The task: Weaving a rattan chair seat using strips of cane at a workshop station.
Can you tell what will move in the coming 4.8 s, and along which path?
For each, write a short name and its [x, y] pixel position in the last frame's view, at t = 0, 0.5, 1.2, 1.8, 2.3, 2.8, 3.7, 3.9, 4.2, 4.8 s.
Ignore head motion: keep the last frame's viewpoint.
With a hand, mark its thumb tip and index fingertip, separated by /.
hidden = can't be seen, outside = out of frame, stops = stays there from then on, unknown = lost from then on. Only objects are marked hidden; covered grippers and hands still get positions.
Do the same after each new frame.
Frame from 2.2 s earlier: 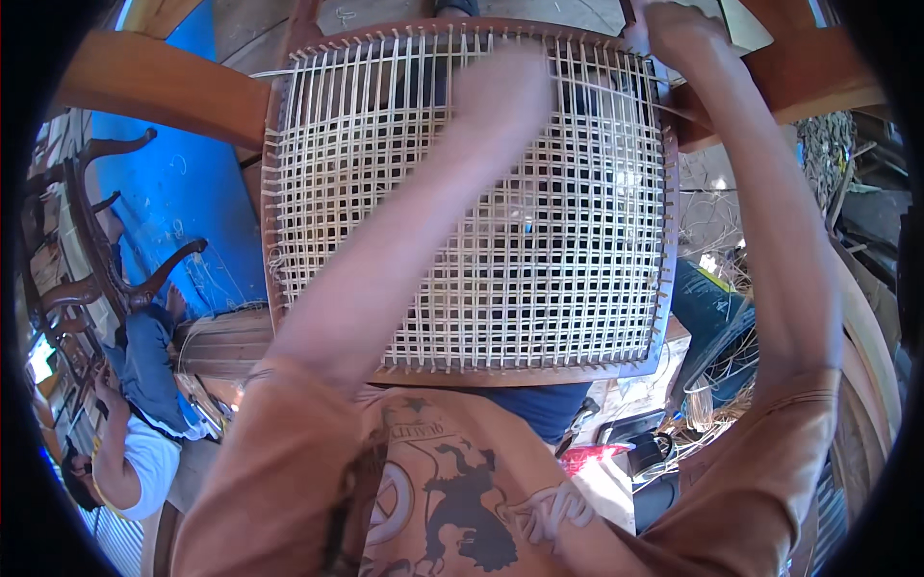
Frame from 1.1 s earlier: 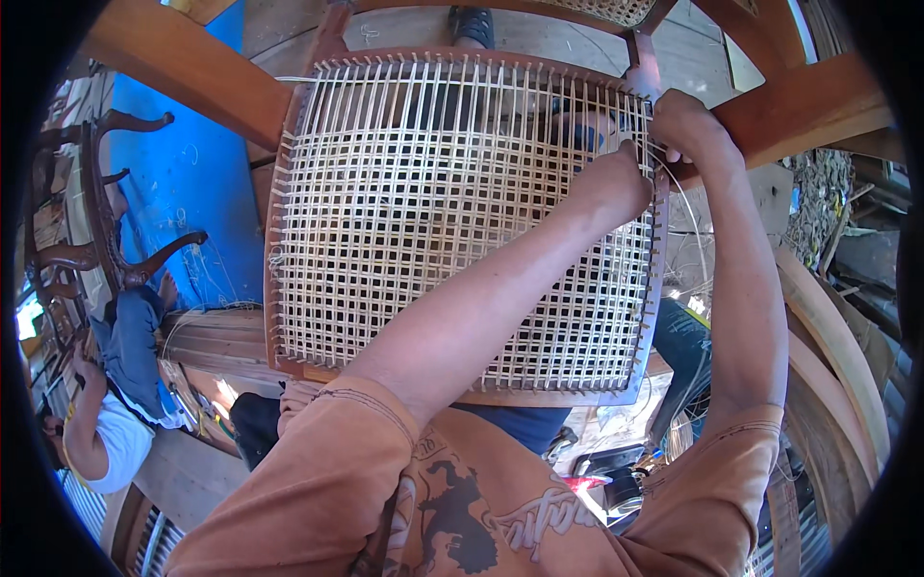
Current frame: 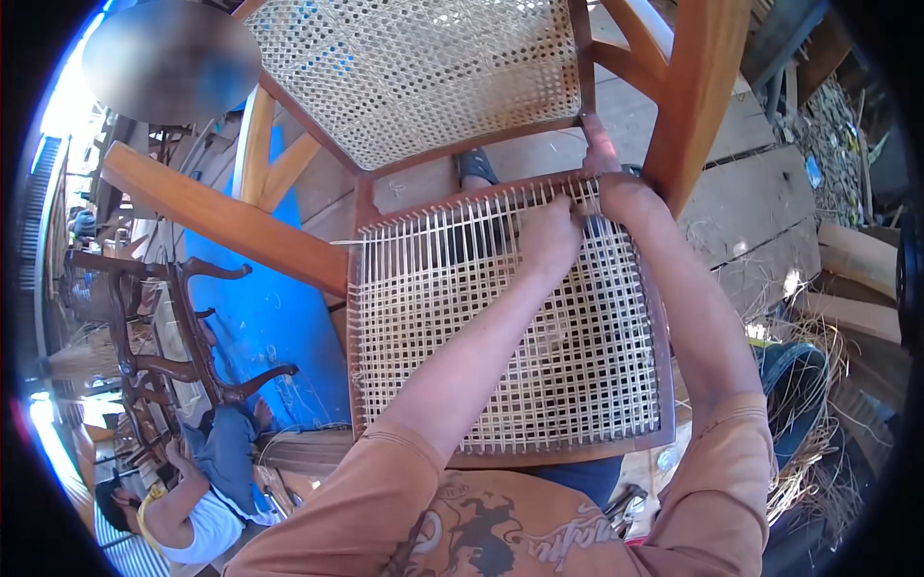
long thin cane strip: [586, 215] [590, 216] [582, 214] [582, 216] [582, 215] [578, 191] [567, 137] [576, 215] [578, 214] [678, 266]
left hand: [572, 214]/[569, 217] [590, 219]/[570, 219] [575, 225]/[566, 226] [568, 220]/[560, 223] [571, 218]/[569, 213] [441, 223]/[436, 221] [556, 232]/[554, 230] [556, 224]/[556, 225] [564, 226]/[553, 229] [554, 231]/[551, 230]
right hand: [594, 201]/[593, 197] [593, 151]/[598, 129] [585, 168]/[588, 161] [595, 179]/[593, 173] [596, 184]/[595, 177] [561, 190]/[569, 173] [570, 138]/[565, 148] [584, 193]/[584, 200] [585, 203]/[586, 206] [579, 205]/[581, 204]

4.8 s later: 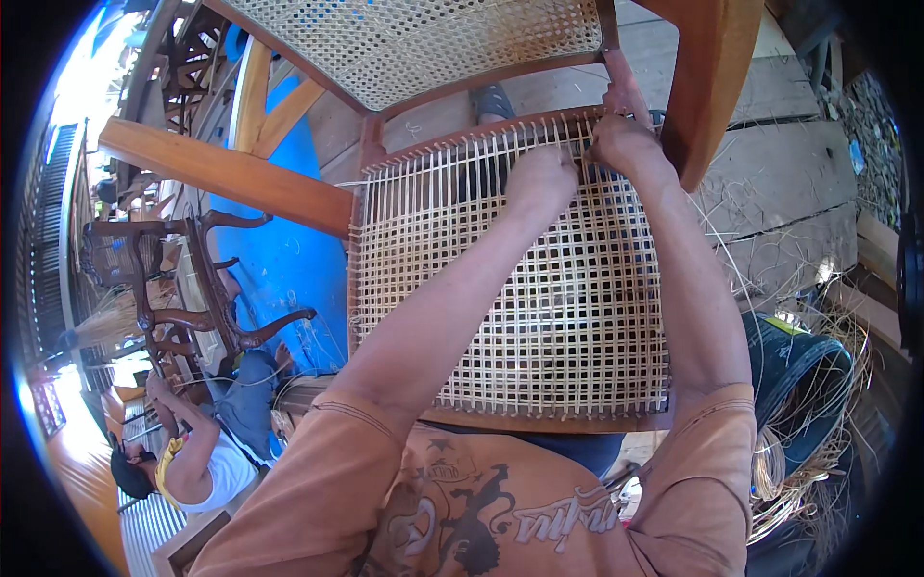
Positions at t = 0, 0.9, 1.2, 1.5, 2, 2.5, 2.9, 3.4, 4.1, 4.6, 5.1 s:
long thin cane strip: [707, 224] [719, 244] [722, 242] [722, 240] [722, 235] [726, 239] [723, 238] [718, 217] [727, 206] [734, 215] [583, 174]
left hand: [568, 170]/[567, 170] [567, 170]/[561, 171] [561, 172]/[554, 180] [564, 174]/[551, 175] [545, 172]/[542, 176] [550, 170]/[539, 173] [545, 173]/[545, 180] [531, 167]/[532, 171] [452, 202]/[452, 201] [453, 205]/[455, 203] [460, 203]/[454, 194]
right hand: [600, 146]/[604, 145] [598, 152]/[599, 145] [599, 153]/[607, 147] [600, 147]/[609, 151] [596, 156]/[609, 149] [598, 153]/[606, 150] [604, 149]/[606, 149] [596, 162]/[604, 156] [580, 122]/[601, 122] [602, 128]/[622, 118] [613, 123]/[613, 101]

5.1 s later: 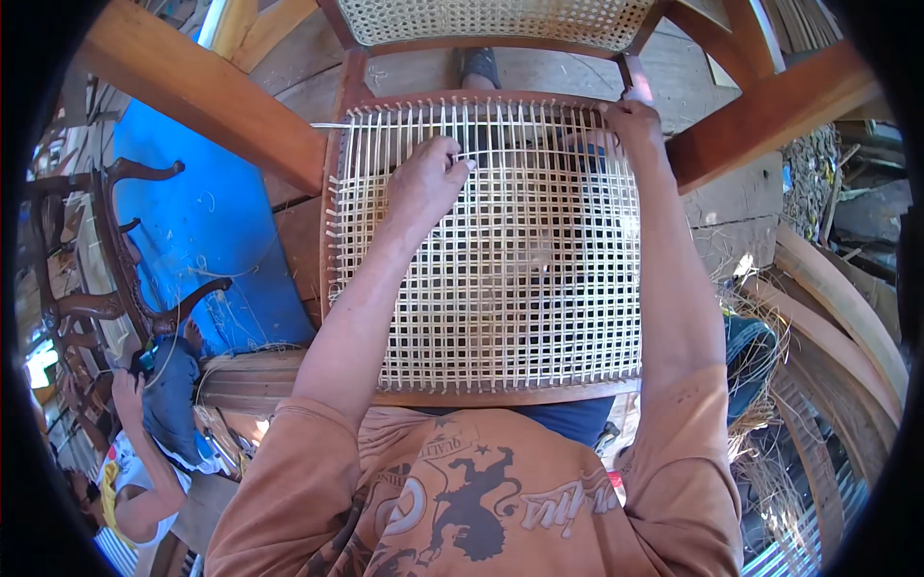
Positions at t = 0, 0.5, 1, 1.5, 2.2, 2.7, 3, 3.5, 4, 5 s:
long thin cane strip: [541, 150] [679, 242] [679, 242] [679, 242] [674, 256] [684, 265] [694, 268] [725, 310] [691, 276] [686, 266]
wooden armchair with woven cane seat: [488, 238] [490, 234] [472, 254] [493, 266] [505, 273] stops
left hand: [461, 165]/[450, 155] [287, 300]/[284, 288] [283, 302]/[303, 302] [388, 208]/[382, 189] [569, 125]/[565, 118] [573, 111]/[569, 105] [589, 118]/[579, 114] [638, 364]/[637, 358] [565, 125]/[561, 114] [510, 47]/[501, 38]
right hand: [613, 116]/[616, 97] [669, 300]/[656, 300] [645, 306]/[634, 311] [657, 419]/[653, 414] [620, 420]/[616, 414] [618, 422]/[610, 418] [654, 430]/[654, 423] [639, 380]/[656, 362] [765, 378]/[767, 363] [597, 154]/[597, 148]

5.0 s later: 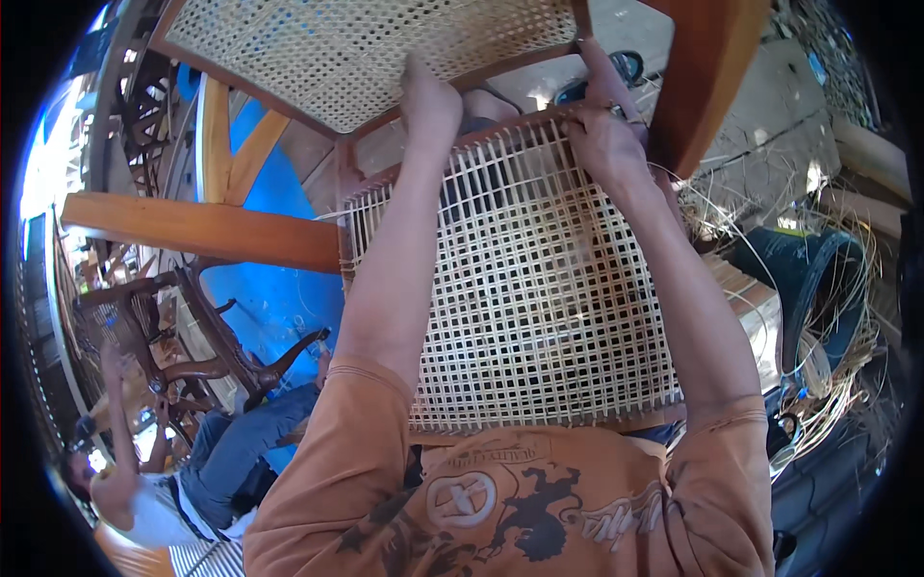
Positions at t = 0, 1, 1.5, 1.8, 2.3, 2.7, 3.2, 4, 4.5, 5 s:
long thin cane strip: [722, 213] [694, 199] [714, 227] [707, 224] stops
small glue applicator stick: hidden hidden [711, 373] [717, 371] [708, 375] [721, 361] [730, 354] [711, 364] [717, 351] [711, 345]
left hand: [447, 69]/[439, 65] [547, 130]/[549, 127] [552, 150]/[540, 132] [711, 349]/[735, 331] [700, 372]/[725, 357] [708, 365]/[734, 334] [713, 369]/[741, 334] [697, 363]/[723, 335] [697, 348]/[724, 324] [696, 342]/[722, 325]
right hand: [573, 130]/[577, 122] [725, 205]/[733, 186] [706, 392]/[718, 382] [716, 388]/[724, 377] [701, 389]/[714, 379] [716, 372]/[727, 361] [729, 363]/[739, 355] [714, 374]/[718, 366] [716, 358]/[717, 354] [708, 358]/[709, 355]

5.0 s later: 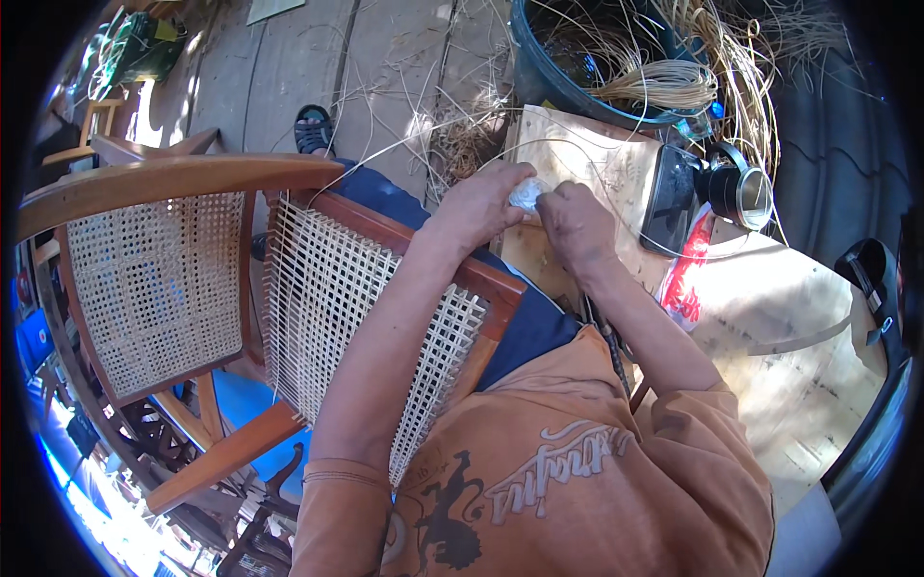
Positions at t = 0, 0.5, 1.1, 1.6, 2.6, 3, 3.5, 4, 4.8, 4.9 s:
long thin cane strip: [459, 120] [459, 120] [459, 120] [510, 97] [455, 116] [449, 116] [449, 119] [453, 120] [435, 132] [435, 133]
small glue applicator stick: [536, 199] [542, 207] [608, 190] [301, 216] [294, 218] [291, 221] [288, 224] [285, 227] [432, 171] [463, 172]
small cup of white glue: [525, 195] [534, 202] [530, 217] stops
left hand: [519, 215]/[528, 173] [525, 222]/[532, 179] [478, 187]/[475, 177] [291, 250]/[297, 245] [292, 238]/[296, 237] [287, 240]/[291, 238] [290, 238]/[295, 236] [293, 236]/[298, 234] [280, 255]/[283, 255] [279, 254]/[282, 256]
right hand: [548, 209]/[547, 207] [554, 217]/[554, 212] [618, 192]/[612, 193] [312, 209]/[313, 214] [298, 209]/[302, 213] [294, 212]/[300, 217] [291, 217]/[297, 223] [288, 219]/[295, 224] [450, 170]/[442, 169] [483, 174]/[473, 173]

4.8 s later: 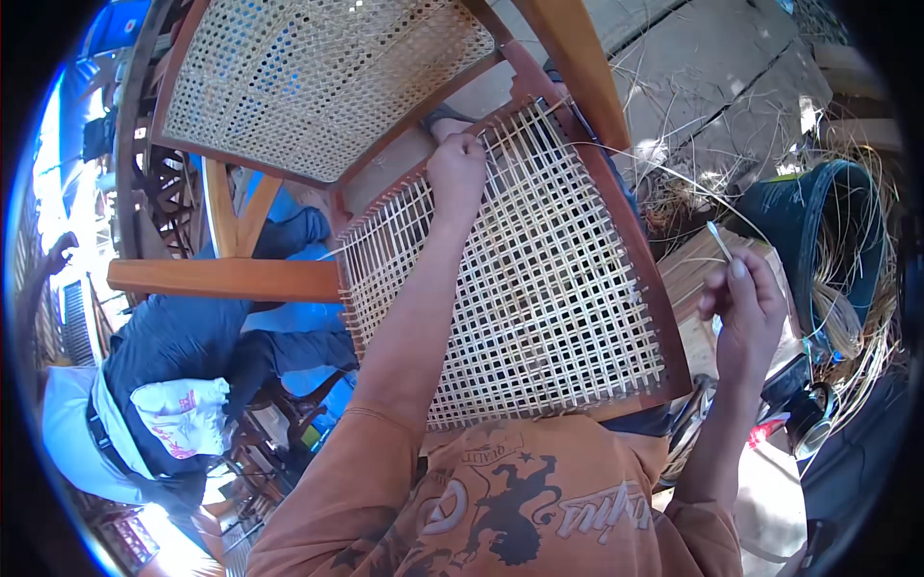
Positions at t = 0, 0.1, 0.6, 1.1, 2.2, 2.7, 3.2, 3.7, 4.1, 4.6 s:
long thin cane strip: [693, 185] [693, 186] [688, 185] [685, 185] [682, 179] [674, 169] [702, 192] stops
small glue applicator stick: [720, 242] [730, 263] [751, 303] [759, 311] hidden hidden [725, 339] [731, 351] [711, 347] [701, 402]
left hand: [474, 140]/[473, 141] [475, 138]/[472, 142] [474, 140]/[468, 145] [476, 139]/[470, 138] [468, 143]/[467, 151] [500, 144]/[494, 132] [480, 162]/[473, 146] [512, 163]/[486, 142] [492, 141]/[468, 119] [499, 127]/[471, 114]
right hand: [737, 261]/[725, 248] [744, 283]/[733, 270] [764, 319]/[755, 302] [769, 332]/[761, 317] [759, 358]/[762, 345] [744, 340]/[749, 333] [739, 350]/[740, 344] [746, 362]/[750, 352] [715, 366]/[718, 357] [704, 416]/[706, 409]

